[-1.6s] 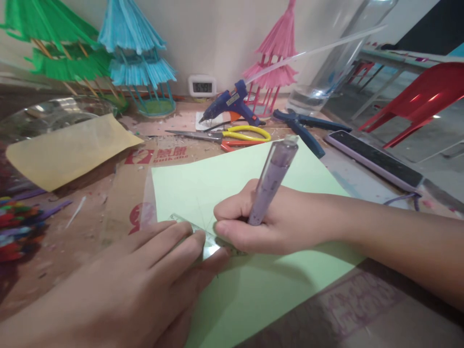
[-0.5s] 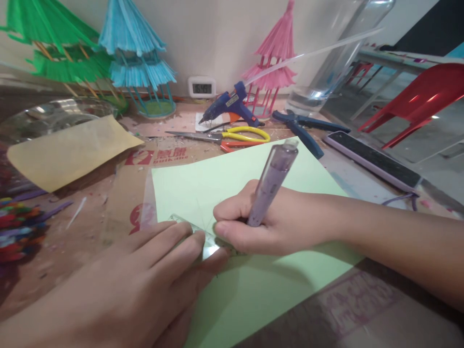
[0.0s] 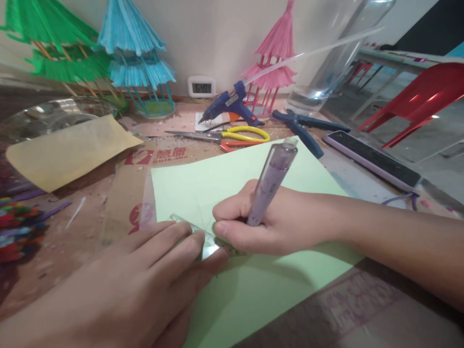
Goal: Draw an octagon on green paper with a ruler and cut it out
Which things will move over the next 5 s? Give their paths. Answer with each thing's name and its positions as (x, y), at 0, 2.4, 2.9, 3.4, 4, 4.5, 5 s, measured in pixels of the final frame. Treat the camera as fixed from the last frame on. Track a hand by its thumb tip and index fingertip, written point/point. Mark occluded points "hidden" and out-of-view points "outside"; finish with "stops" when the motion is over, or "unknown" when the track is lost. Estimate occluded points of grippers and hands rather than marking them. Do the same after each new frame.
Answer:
purple mechanical pencil: (269, 187) (257, 175) (250, 163) (241, 170) (243, 175) (241, 175) (241, 180)
clear triangular ruler: (207, 243) hidden (190, 269) hidden hidden hidden hidden
right hand: (218, 234)/(254, 237) (215, 206)/(246, 222) (218, 177)/(243, 195) (202, 183)/(232, 201) (197, 197)/(227, 211) (192, 200)/(225, 214) (189, 202)/(223, 216)

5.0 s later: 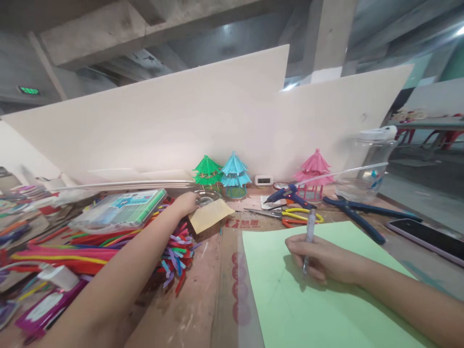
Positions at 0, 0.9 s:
purple mechanical pencil: (309, 241) (326, 227)
right hand: (281, 247)/(299, 264) (293, 218)/(292, 228)

